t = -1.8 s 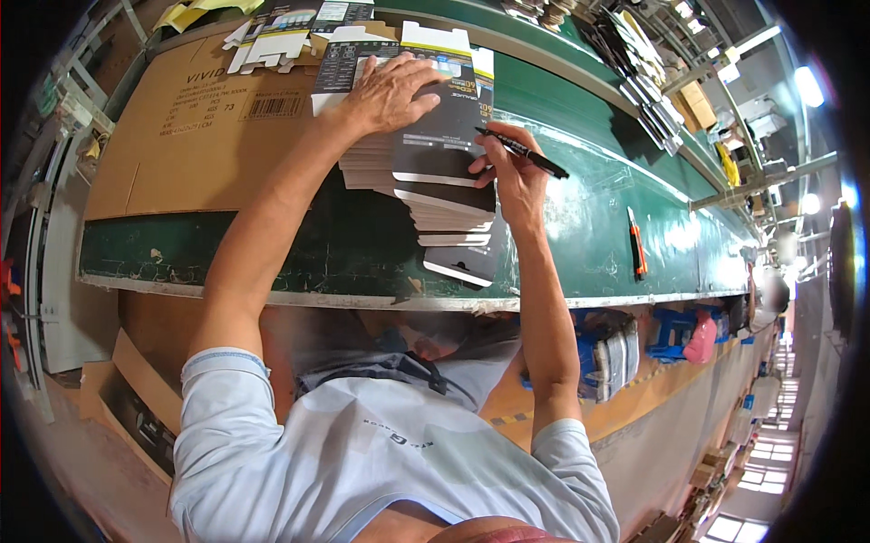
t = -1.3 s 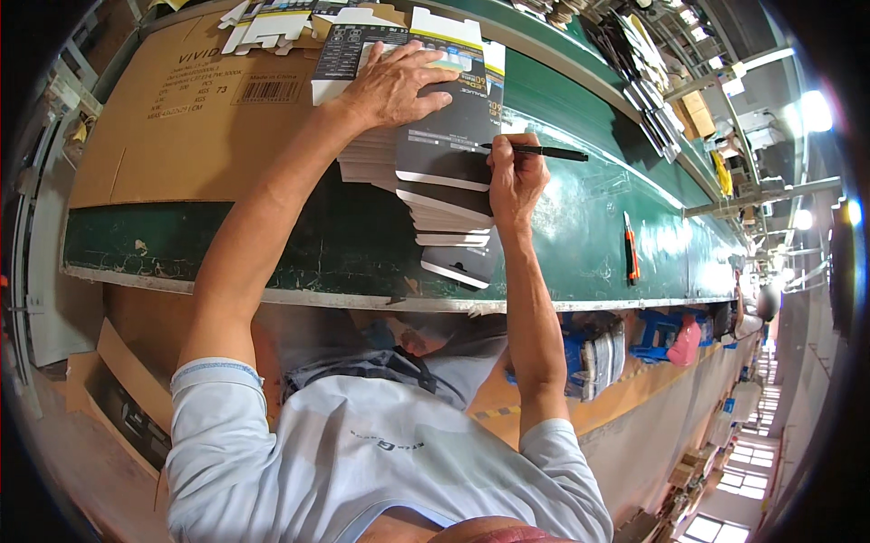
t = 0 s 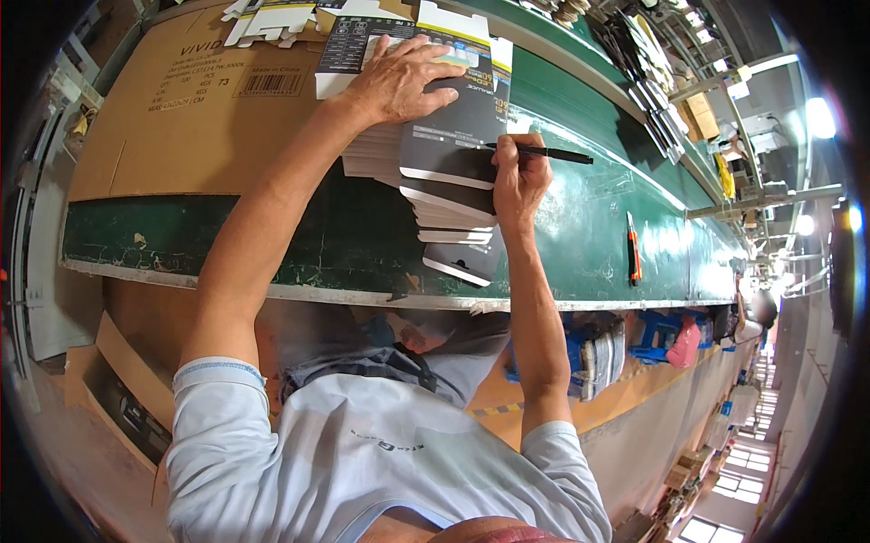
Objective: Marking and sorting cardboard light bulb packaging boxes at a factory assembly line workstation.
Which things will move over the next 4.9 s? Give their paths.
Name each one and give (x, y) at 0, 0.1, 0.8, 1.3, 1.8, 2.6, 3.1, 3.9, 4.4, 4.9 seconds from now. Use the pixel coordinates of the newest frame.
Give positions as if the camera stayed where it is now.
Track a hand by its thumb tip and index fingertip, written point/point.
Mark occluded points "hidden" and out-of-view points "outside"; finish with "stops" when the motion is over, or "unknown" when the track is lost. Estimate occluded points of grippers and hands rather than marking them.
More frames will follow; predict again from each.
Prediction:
black marker pen: (540, 151) (540, 150) (537, 146) (557, 170) (518, 171) (517, 173) (518, 172) (519, 178) (522, 170) (544, 198)
flat black light bulb box: (428, 84) (428, 84) (428, 84) (428, 84) (421, 83) (344, 87) (261, 66) outside outside outside
right hand: (505, 139)/(502, 146) (503, 140)/(501, 147) (497, 142)/(498, 147) (529, 141)/(524, 137) (501, 144)/(515, 128) (502, 145)/(511, 136) (506, 149)/(512, 142) (502, 149)/(509, 143) (507, 141)/(506, 135) (525, 174)/(526, 160)

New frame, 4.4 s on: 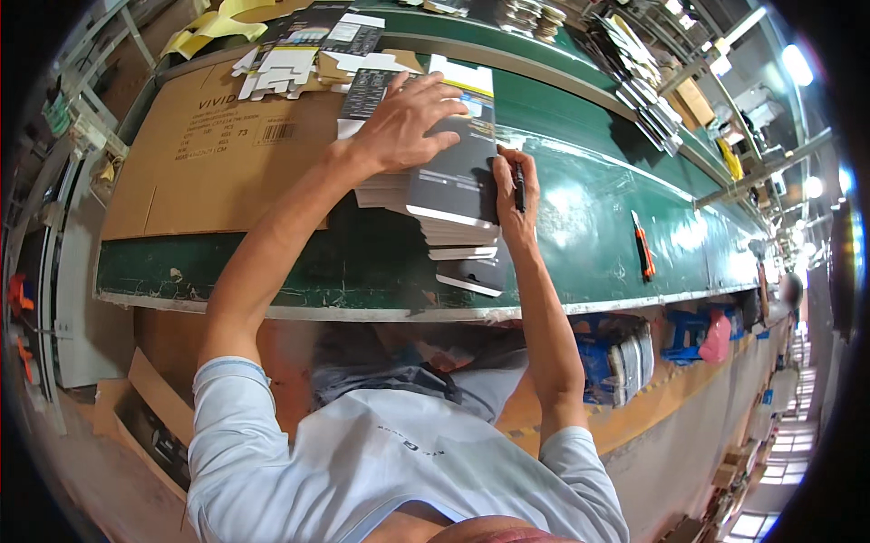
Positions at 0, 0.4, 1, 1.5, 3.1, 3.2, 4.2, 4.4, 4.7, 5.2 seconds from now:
black marker pen: (518, 186) (539, 207) (533, 189) (531, 189) (536, 193) (541, 197) (507, 213) (505, 212) (509, 216) (514, 219)
flat black light bulb box: (432, 136) (435, 136) (432, 135) (432, 135) (432, 135) (432, 135) (435, 129) (429, 126) (405, 128) (359, 132)
left hand: (454, 136)/(462, 109) (462, 150)/(469, 130) (461, 148)/(468, 128) unknown
right hand: (500, 161)/(500, 156) (518, 188)/(518, 175) (500, 181)/(498, 186) (497, 182)/(497, 188) (502, 185)/(501, 186) (510, 185)/(506, 184) (486, 192)/(495, 182) (485, 191)/(495, 181) (490, 195)/(499, 184) (493, 196)/(502, 187)

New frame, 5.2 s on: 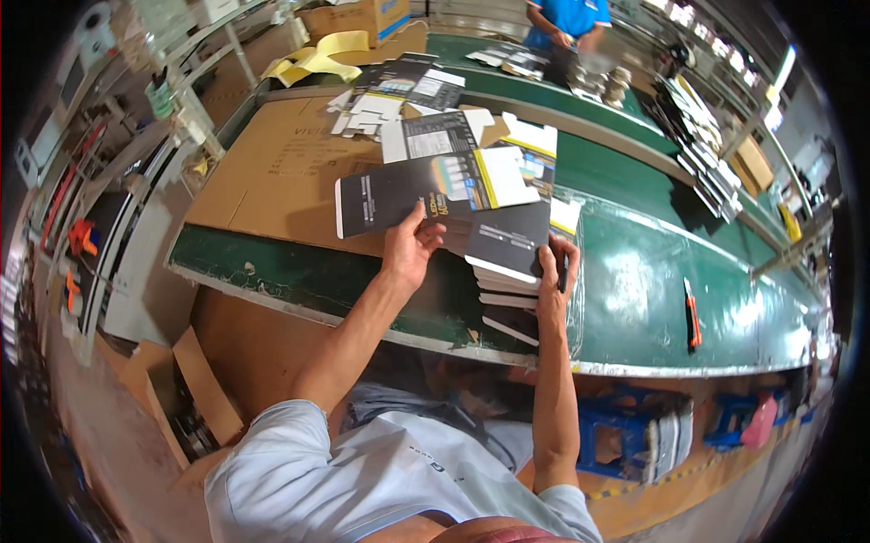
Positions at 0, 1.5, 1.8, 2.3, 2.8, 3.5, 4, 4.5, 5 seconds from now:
black marker pen: (563, 273) (569, 273) (591, 273) (582, 244) (565, 204) (559, 209) stops
flat black light bulb box: (430, 178) (392, 88) stops
flat black light bulb box: (506, 217) (506, 217) (497, 192) (487, 181) (479, 173) stops
left hand: (418, 205)/(427, 212) (471, 139)/(474, 118) (523, 210)/(532, 194) (505, 191)/(516, 180) (501, 189)/(509, 178) stops
right hand: (545, 249)/(555, 242) (554, 249)/(557, 243) (584, 246)/(576, 239) (552, 230)/(552, 224) (531, 201)/(531, 205) (527, 207)/(531, 210) stops

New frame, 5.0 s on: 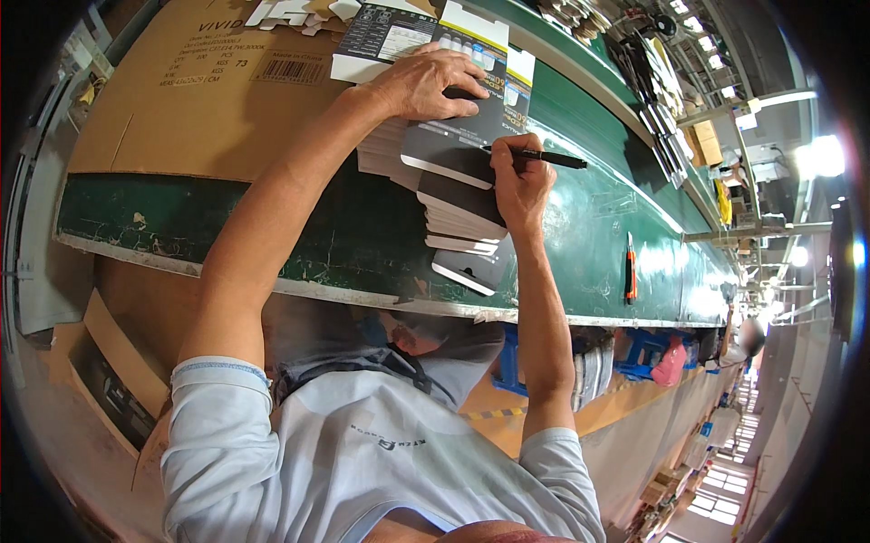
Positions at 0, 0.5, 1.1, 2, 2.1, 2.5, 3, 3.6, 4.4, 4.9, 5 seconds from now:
black marker pen: (538, 155) (536, 152) (547, 161) (529, 173) (524, 168) (522, 170) (522, 177) (555, 180) (543, 146) (538, 138) (538, 137)
flat black light bulb box: (436, 83) (436, 83) (437, 81) (345, 55) (330, 54) (219, 26) (248, 4) outside stops
flat black light bulb box: hidden hidden hidden (461, 109) (461, 109) (461, 109) (461, 109) (461, 109) (446, 76) stops
right hand: (498, 145)/(499, 150) (497, 144)/(501, 149) (537, 134)/(524, 132) (521, 140)/(516, 138) (518, 138)/(514, 137) (514, 140)/(514, 140) (510, 145)/(512, 149) (556, 139)/(523, 130) (507, 134)/(498, 126) (504, 127)/(505, 130) (503, 128)/(505, 132)

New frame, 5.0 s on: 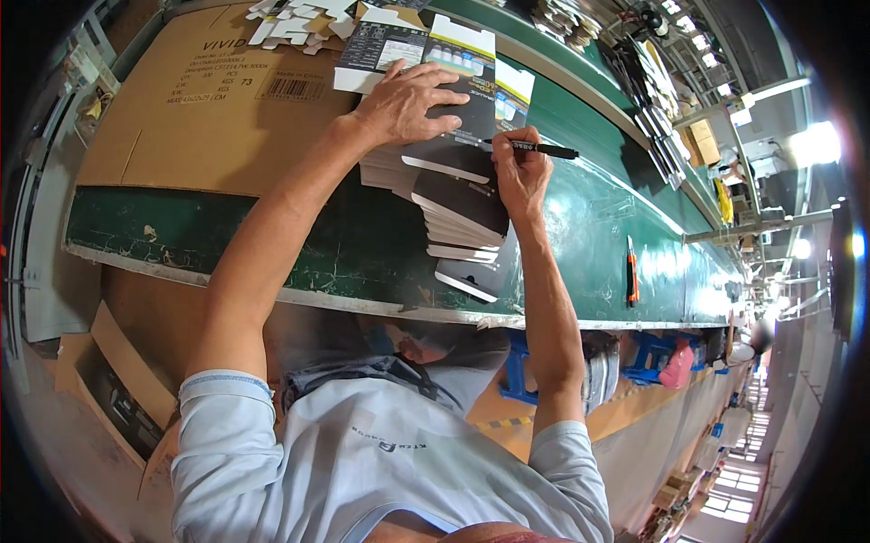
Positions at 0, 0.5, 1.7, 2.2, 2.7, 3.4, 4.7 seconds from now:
black marker pen: (533, 147) (528, 146) (527, 150) (539, 152) (565, 174) (562, 168) (532, 170)
flat black light bulb box: (435, 91) (435, 91) (435, 91) (435, 91) (435, 91) (426, 116) (251, 72)
left hand: (453, 125)/(462, 100) (453, 127)/(462, 101) (456, 127)/(461, 101) (458, 126)/(465, 102) (492, 120)/(480, 95) (462, 130)/(451, 100) (181, 99)/(201, 88)
right hand: (499, 140)/(501, 144) (495, 141)/(499, 143) (491, 145)/(495, 148) (502, 143)/(505, 144) (539, 129)/(532, 125) (544, 127)/(536, 120) (519, 135)/(512, 136)

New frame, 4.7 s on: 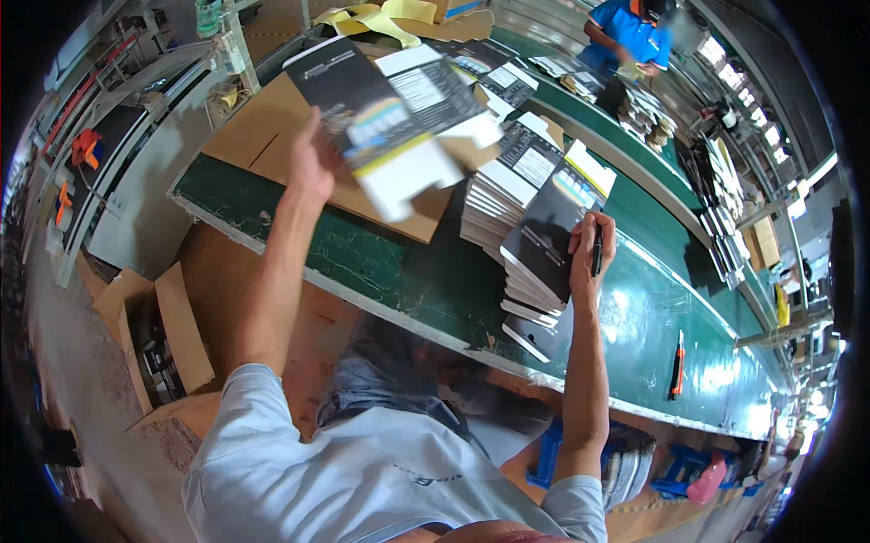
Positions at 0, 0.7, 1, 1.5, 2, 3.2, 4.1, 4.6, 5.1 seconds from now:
black marker pen: (597, 250) (591, 262) (594, 262) (596, 228) (605, 244) (590, 227) (589, 229) (587, 230) (608, 231)
flat black light bulb box: (391, 122) (426, 59) (467, 71) stops
flat black light bulb box: (544, 208) (544, 208) (544, 208) (534, 201) (522, 185) (517, 175) stops
left hand: (328, 124)/(344, 121) (392, 65)/(395, 61) (461, 61)/(456, 42) (515, 184)/(501, 148) (536, 190)/(544, 165) (541, 203)/(548, 183) stops
right hand: (589, 218)/(584, 219) (581, 227)/(580, 232) (586, 223)/(581, 226) (578, 198)/(568, 205) (590, 204)/(581, 197) (560, 221)/(562, 225) (559, 224)/(561, 227) (557, 223)/(560, 227) (589, 212)/(583, 216)

